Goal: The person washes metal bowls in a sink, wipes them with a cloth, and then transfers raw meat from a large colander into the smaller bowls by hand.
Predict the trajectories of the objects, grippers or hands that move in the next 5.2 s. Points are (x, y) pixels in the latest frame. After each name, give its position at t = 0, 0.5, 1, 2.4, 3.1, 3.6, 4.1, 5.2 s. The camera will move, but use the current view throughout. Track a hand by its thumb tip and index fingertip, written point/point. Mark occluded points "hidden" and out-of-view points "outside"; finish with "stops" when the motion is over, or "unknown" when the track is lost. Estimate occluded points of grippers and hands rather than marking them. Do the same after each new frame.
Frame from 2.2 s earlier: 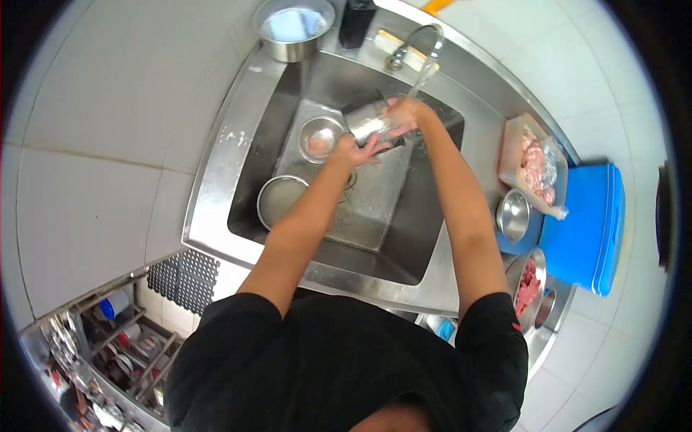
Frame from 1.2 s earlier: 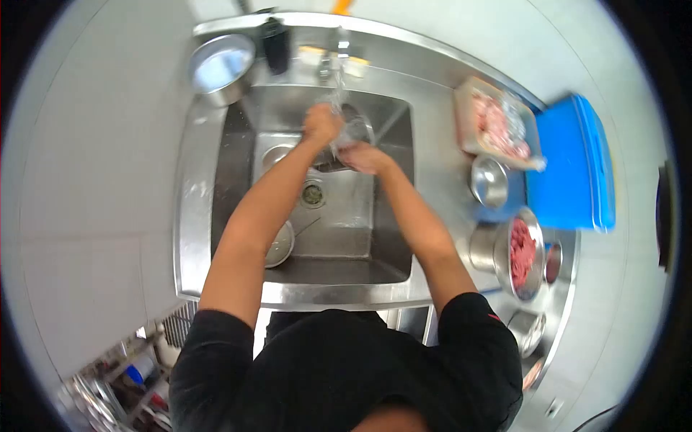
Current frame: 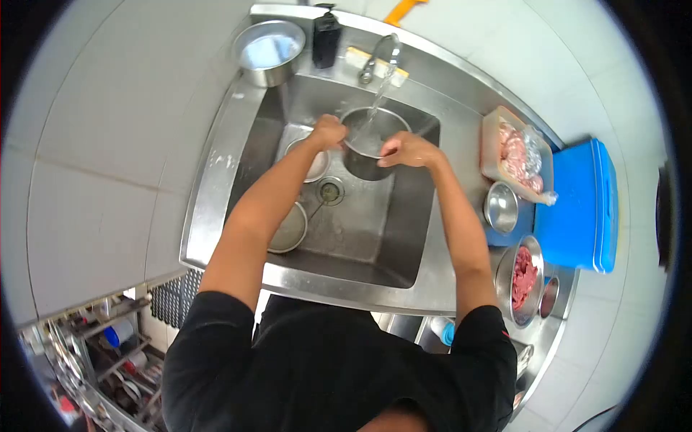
straight-sided steel pot: (374, 143) (376, 144) (380, 145) (338, 133) (390, 233) (289, 299) (241, 202) (384, 149)
left hand: (346, 134)/(342, 134) (367, 120)/(366, 112) (352, 125)/(347, 125) (310, 132)/(303, 133) (343, 245)/(343, 245) (261, 269)/(232, 246) (227, 219)/(206, 193) (360, 113)/(362, 126)
right hand: (380, 161)/(386, 159) (369, 160)/(368, 160) (372, 148)/(371, 150) (379, 122)/(376, 122) (406, 259)/(419, 245) (306, 319)/(316, 302) (226, 187)/(253, 180) (381, 147)/(385, 151)

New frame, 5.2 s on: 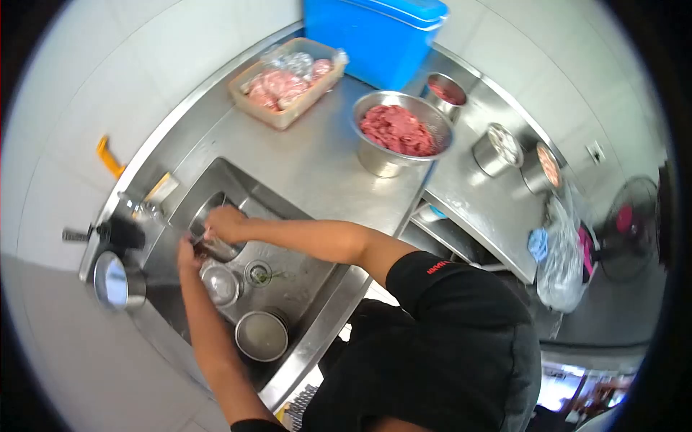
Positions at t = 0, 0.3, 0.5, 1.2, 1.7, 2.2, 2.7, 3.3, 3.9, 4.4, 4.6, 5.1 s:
straight-sided steel pot: (218, 228) (209, 233) (216, 238) (231, 227) (207, 230) (233, 268) (228, 268) (236, 298) (496, 216) (525, 213) stops
blue cloth: (537, 244) (537, 244) (537, 244) (537, 244) (537, 244) (537, 244) (537, 244) (537, 244) (551, 272) (533, 342) stops
chrome faucet handle: (129, 208) (129, 208) (129, 208) (129, 208) (129, 208) (156, 211) stops
left hand: (185, 234)/(198, 235) (183, 232)/(181, 234) (182, 242)/(178, 240) (198, 235)/(194, 232) (169, 235)/(173, 238) (170, 208)/(157, 199) (202, 263)/(210, 258) (220, 317)/(224, 308) (522, 251)/(518, 239) (533, 239)/(542, 233) (538, 302)/(556, 286) (516, 337)/(523, 331)
right hand: (207, 239)/(215, 234) (213, 248)/(216, 251) (209, 230)/(210, 229) (199, 232)/(198, 231) (180, 239)/(179, 232) (218, 238)/(226, 240) (246, 229)/(248, 239) (518, 240)/(520, 237) (551, 275)/(555, 272) (534, 347)/(539, 341) (535, 347)/(542, 337) (544, 346)/(549, 342)

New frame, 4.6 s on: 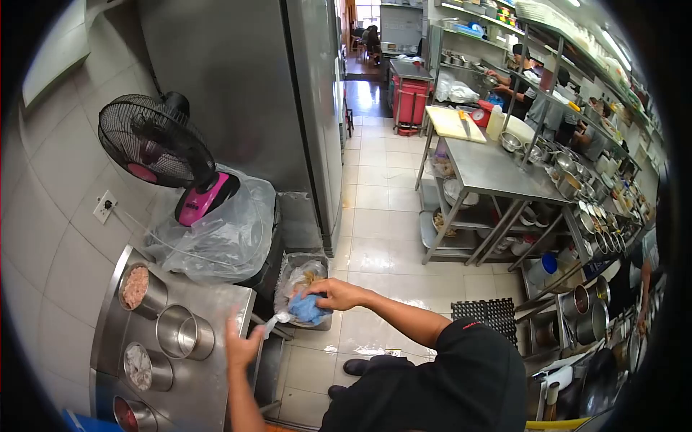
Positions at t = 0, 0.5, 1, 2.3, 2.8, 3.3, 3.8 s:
blue cloth: (307, 309) (305, 307) (375, 279) (417, 250) (365, 329) outside hidden
left hand: (263, 332)/(235, 307) (313, 328)/(305, 313) (365, 299)/(346, 286) (417, 234)/(416, 233) (346, 334)/(339, 328) outside unknown
right hand: (317, 304)/(303, 296) (312, 300)/(305, 288) (379, 266)/(375, 255) (407, 250)/(397, 255) (370, 336)/(352, 341) outside unknown

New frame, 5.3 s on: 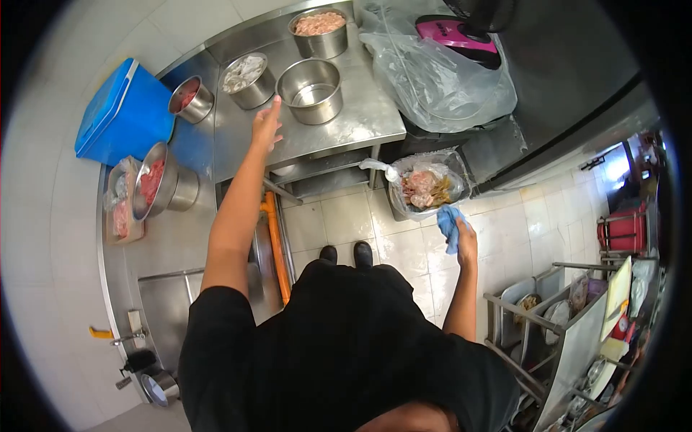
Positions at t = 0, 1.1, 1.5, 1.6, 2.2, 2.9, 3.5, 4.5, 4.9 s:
straight-sided steel pot: (310, 91) (114, 321) (102, 308) (112, 267) (321, 98) (356, 113) (367, 87) (361, 95) (351, 89)
blue cloth: (450, 227) (334, 142) (393, 150) (412, 163) (424, 183) (381, 106) (356, 112) (334, 129) (349, 110)
left hand: (280, 102)/(273, 113) (128, 349)/(128, 349) (108, 334)/(107, 334) (105, 299)/(105, 302) (314, 87)/(316, 78) (364, 87)/(367, 84) (368, 81)/(372, 77) (354, 72)/(357, 74) (342, 89)/(345, 80)
right hand: (455, 217)/(447, 216) (349, 129)/(327, 131) (408, 142)/(382, 131) (423, 148)/(400, 139) (428, 179)/(428, 163) (355, 116)/(354, 107) (363, 95)/(349, 89) (343, 112)/(333, 109) (346, 119)/(341, 110)

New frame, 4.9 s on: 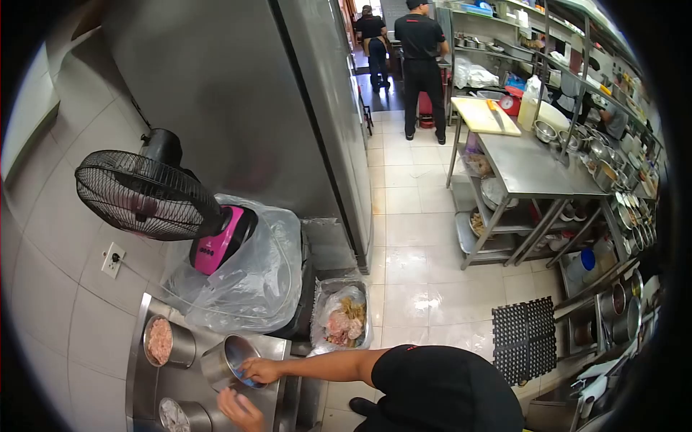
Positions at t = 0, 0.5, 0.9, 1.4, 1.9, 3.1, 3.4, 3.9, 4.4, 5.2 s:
straight-sided steel pot: (229, 364) (246, 383) (243, 376) (245, 380) (251, 380) (306, 384) (265, 344) (275, 416) outside outside
blue cloth: (248, 376) (278, 411) (267, 391) (254, 366) (244, 342) (308, 338) (291, 300) (250, 385) (299, 417) (233, 384)
left hand: (227, 386)/(220, 377) (227, 386)/(219, 375) (224, 375)/(220, 365) (224, 376)/(219, 367) (223, 375)/(220, 366) (257, 390)/(275, 375) (235, 377)/(242, 375) (257, 408)/(268, 413) outside outside
right hand: (255, 382)/(245, 382) (257, 401)/(248, 400) (244, 378)/(241, 374) (246, 379)/(235, 375) (254, 374)/(248, 372) (293, 340)/(293, 355) (301, 319)/(294, 312) (268, 392)/(252, 383) (275, 407)/(272, 414) (208, 380)/(199, 363)

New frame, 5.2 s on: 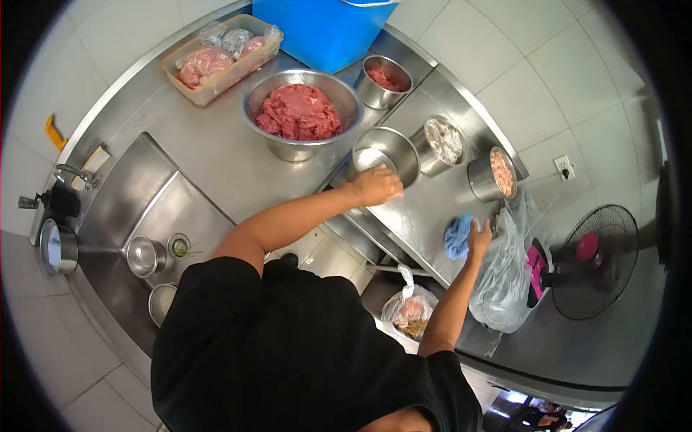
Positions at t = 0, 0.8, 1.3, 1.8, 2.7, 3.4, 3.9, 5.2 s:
blue cloth: (460, 237) (469, 229) (476, 223) stops
large steel colander: (302, 110) (303, 102) (303, 104) (311, 102) (312, 102) (317, 102) (317, 103) (322, 105)
handful of raw red meat: (303, 111) (304, 109) (302, 112) (310, 109) (310, 112) (314, 114) (311, 112) (380, 166)
left hand: (401, 197)/(393, 189) (292, 131)/(286, 118) (294, 133)/(280, 117) (302, 130)/(279, 114) (298, 131)/(286, 118) (295, 128)/(287, 112) (301, 132)/(286, 114) (314, 139)/(293, 127)
right hand: (474, 218)/(487, 219) (290, 118)/(287, 87) (306, 97)/(298, 90) (307, 101)/(312, 88) (293, 113)/(287, 77) (307, 137)/(299, 100) (310, 113)/(304, 102) (388, 163)/(385, 149)

